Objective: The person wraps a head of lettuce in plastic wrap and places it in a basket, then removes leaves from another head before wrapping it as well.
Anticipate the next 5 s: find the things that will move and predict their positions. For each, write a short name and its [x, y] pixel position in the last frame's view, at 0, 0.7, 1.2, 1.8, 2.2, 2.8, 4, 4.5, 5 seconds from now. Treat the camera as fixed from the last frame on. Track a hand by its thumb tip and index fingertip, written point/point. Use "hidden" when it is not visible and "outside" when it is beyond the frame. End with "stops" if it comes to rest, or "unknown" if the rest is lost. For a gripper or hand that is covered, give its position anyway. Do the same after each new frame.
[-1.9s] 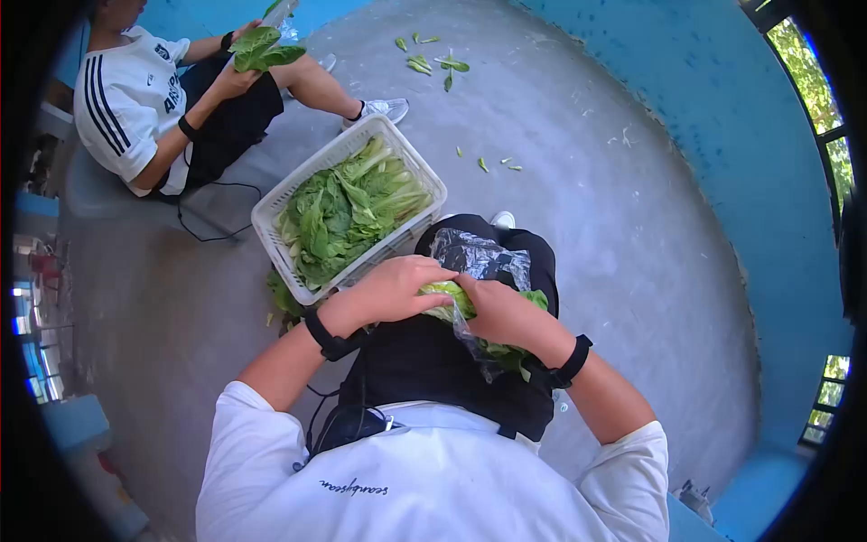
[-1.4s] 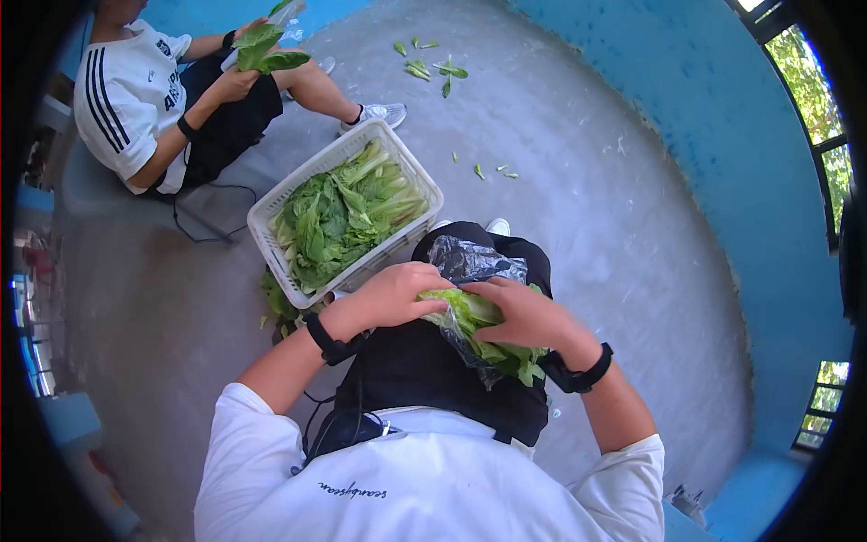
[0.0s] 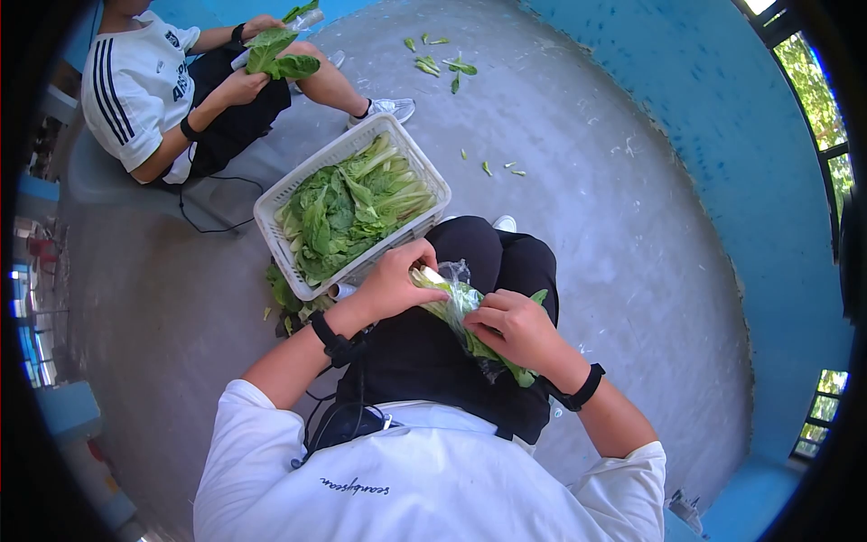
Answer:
bunch of green lettuce: [471, 316] [482, 310] [482, 317] [480, 306] [479, 303] [485, 299] [493, 309] [486, 317] [483, 321]
sheet of clear plastic wrap: [461, 298] [468, 305] [472, 307] [472, 302] [471, 299] [481, 295] [493, 311] [490, 314] [486, 314]
left hand: [444, 296]/[441, 267] [447, 292]/[450, 281] [446, 293]/[454, 284] [455, 278]/[454, 272] [451, 277]/[462, 273] [455, 287]/[462, 279] [468, 307]/[495, 297] [465, 320]/[476, 308] [473, 315]/[470, 309]
right hand: [478, 331]/[474, 323] [481, 355]/[464, 328] [515, 319]/[513, 305] [486, 341]/[491, 320] [496, 328]/[497, 310] [506, 309]/[508, 294] [516, 344]/[523, 341] [517, 327]/[522, 320] [498, 320]/[506, 315]

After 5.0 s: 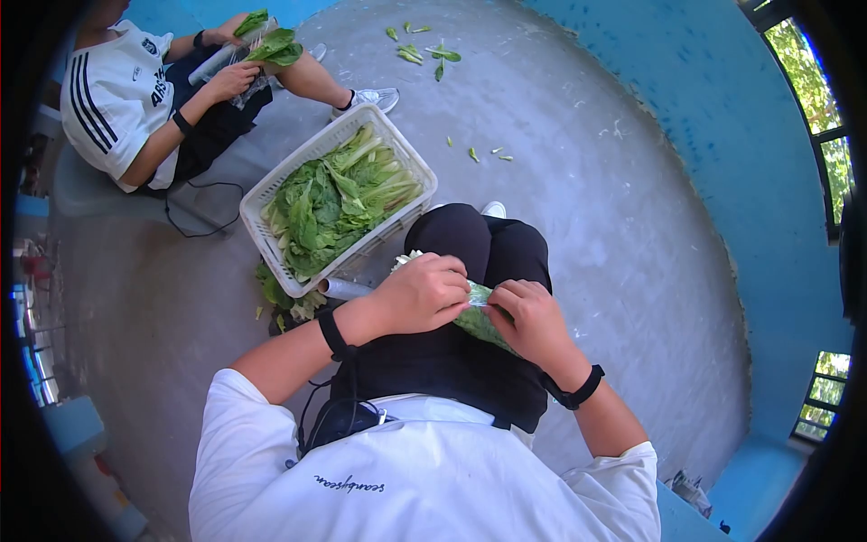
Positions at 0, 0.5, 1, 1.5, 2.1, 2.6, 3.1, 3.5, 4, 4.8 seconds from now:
bunch of green lettuce: [474, 312] [475, 319] [467, 315] [459, 307] [474, 307] [477, 321] [470, 320] [465, 324] [465, 314] [495, 300]
sheet of clear plastic wrap: [477, 305] [471, 311] [463, 305] [456, 300] [436, 330] [425, 345] [432, 349] [436, 343] [430, 340] [439, 332]
left hand: [464, 305]/[461, 300] [461, 290]/[464, 287] [443, 285]/[439, 278] [427, 296]/[436, 272] [419, 299]/[434, 273] [414, 311]/[439, 282] [415, 306]/[436, 287] [411, 309]/[432, 282] [406, 312]/[427, 290] [399, 298]/[398, 295]
right hand: [489, 310]/[497, 304] [482, 297]/[490, 294] [479, 301]/[480, 294] [481, 302]/[481, 295] [457, 385]/[451, 378] [444, 392]/[447, 385] [477, 350]/[491, 345] [475, 266]/[477, 264] [430, 334]/[437, 292] [477, 300]/[480, 268]

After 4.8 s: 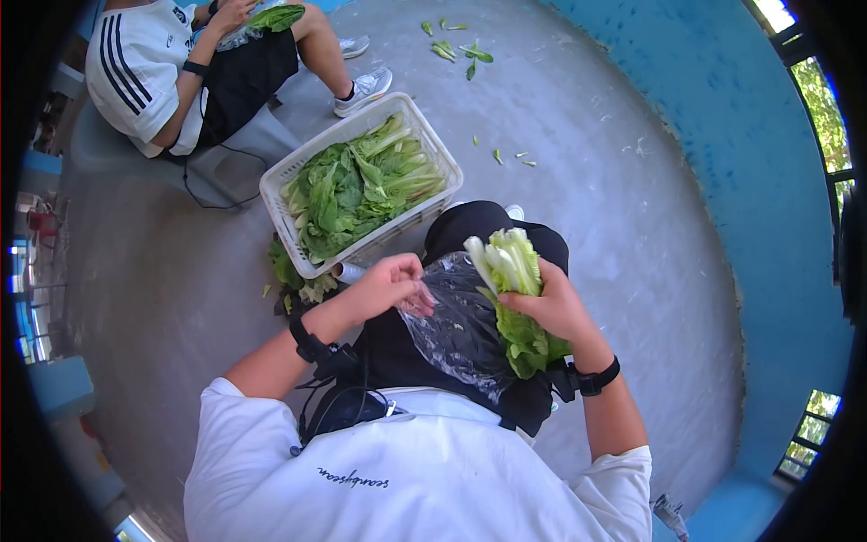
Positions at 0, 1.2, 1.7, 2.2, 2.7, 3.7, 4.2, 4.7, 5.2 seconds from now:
bunch of green lettuce: [518, 298] [500, 320] [491, 287] [531, 285] [522, 301] [574, 350] [491, 263] stops
sheet of clear plastic wrap: [458, 325] [453, 307] [439, 283] [454, 270] [452, 258] [464, 293] [445, 294] [450, 293] [464, 295]
left hand: [422, 287]/[421, 284] [415, 348]/[429, 350] [407, 277]/[394, 248] [409, 249]/[406, 245] [392, 241]/[392, 247] [454, 252]/[454, 260] [419, 254]/[429, 249] [434, 289]/[432, 289] [449, 300]/[445, 295]
right hand: [501, 297]/[506, 266] [489, 329]/[478, 292] [480, 279]/[486, 247] [516, 273]/[511, 249] [509, 298]/[513, 274] [568, 358]/[568, 336] [467, 278]/[464, 240] stops

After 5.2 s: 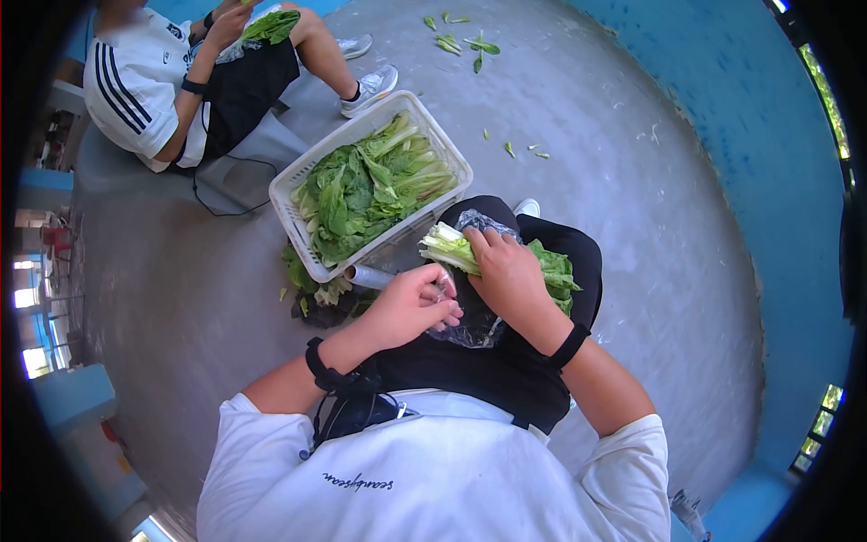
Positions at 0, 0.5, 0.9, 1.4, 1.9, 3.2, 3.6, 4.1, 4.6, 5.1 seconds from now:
bunch of green lettuce: [500, 263] [499, 270] [507, 272] [511, 273] [508, 273] [500, 284] [498, 288] [488, 291] [488, 290] [482, 329]
sheet of clear plastic wrap: [469, 301] [467, 302] [471, 287] [469, 281] [468, 291] [464, 299] [460, 306] [463, 288] [462, 289] [454, 324]
left hand: [453, 306]/[449, 301] [456, 325]/[453, 325] [462, 273]/[468, 265] [457, 247]/[455, 243] [457, 250]/[457, 245] [450, 257]/[451, 253] [451, 265]/[452, 260] [448, 278]/[449, 269] [448, 269]/[447, 260] [443, 318]/[454, 304]
right hand: [474, 277]/[472, 237] [474, 282]/[474, 249] [472, 277]/[466, 250] [477, 279]/[470, 249] [481, 280]/[478, 250] [488, 338]/[504, 346] [485, 355]/[496, 351] [479, 267]/[484, 261] [469, 264]/[470, 253] [471, 304]/[473, 299]

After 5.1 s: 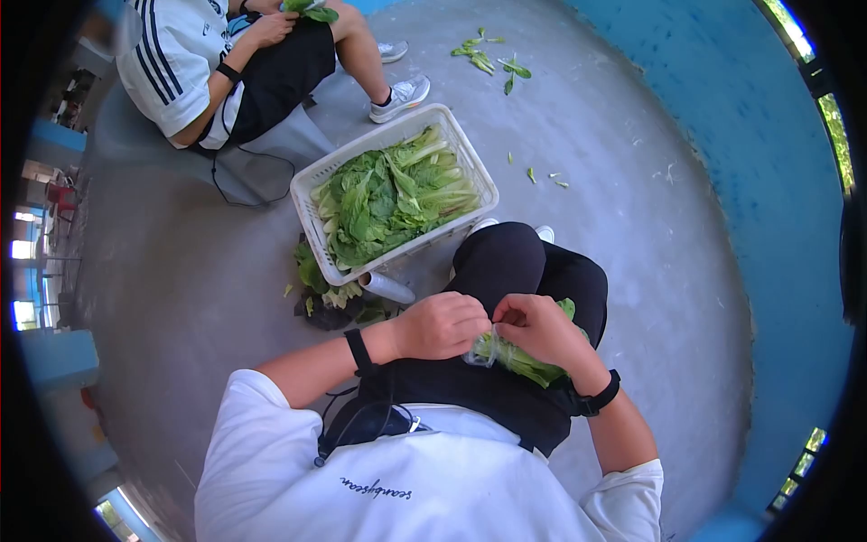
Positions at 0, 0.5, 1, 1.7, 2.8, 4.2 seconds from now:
bunch of green lettuce: [509, 352] [512, 362] [511, 370] [523, 376] [519, 385] [519, 389]
sheet of clear plastic wrap: [482, 346] [486, 355] [484, 364] [497, 370] stops
left hand: [472, 338]/[486, 326] [481, 336]/[481, 329] [483, 343]/[482, 335] [492, 354]/[490, 351] [486, 367]/[491, 357] [483, 371]/[487, 361]
right hand: [501, 328]/[502, 323] [500, 336]/[500, 332] [494, 344]/[497, 340] [513, 343]/[515, 343] [500, 366]/[503, 358] [505, 356]/[510, 355]

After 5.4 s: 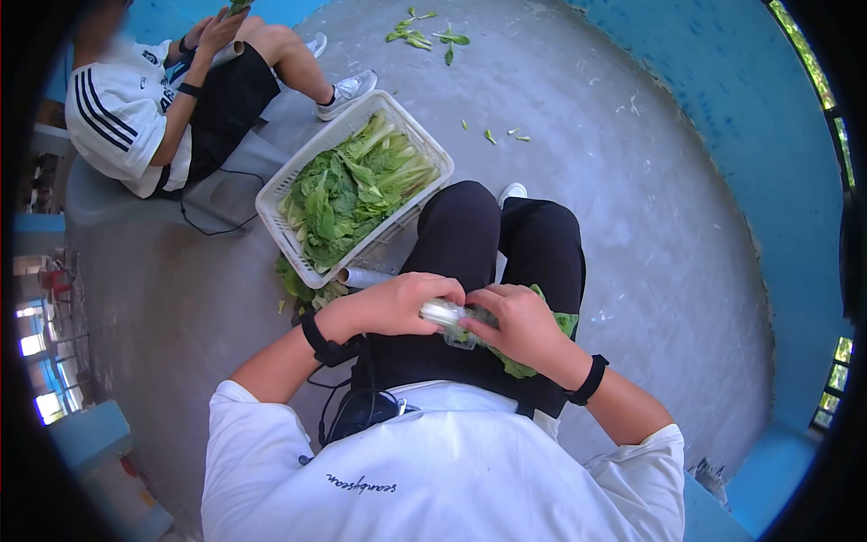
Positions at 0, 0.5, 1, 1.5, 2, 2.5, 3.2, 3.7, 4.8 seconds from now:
bunch of green lettuce: [493, 333] [495, 336] [492, 328] [503, 316] [533, 278] [509, 264] [515, 287] [522, 294] [519, 328]
sheet of clear plastic wrap: [461, 327] [467, 327] [465, 320] [488, 299] [531, 274] [514, 266] [525, 286] [524, 282] [534, 306]
left hand: [440, 330]/[459, 306] [441, 327]/[458, 308] [445, 316]/[460, 298] [474, 313]/[494, 273] [538, 314]/[527, 207] [520, 297]/[519, 243] [512, 324]/[529, 270] [520, 332]/[542, 308] [517, 348]/[531, 357]
right hand: [469, 323]/[474, 306] [477, 306]/[480, 305] [471, 317]/[472, 298] [477, 331]/[475, 311] [522, 277]/[514, 231] [561, 266]/[582, 212] [573, 288]/[589, 286] [549, 286]/[550, 273] [539, 326]/[565, 314]

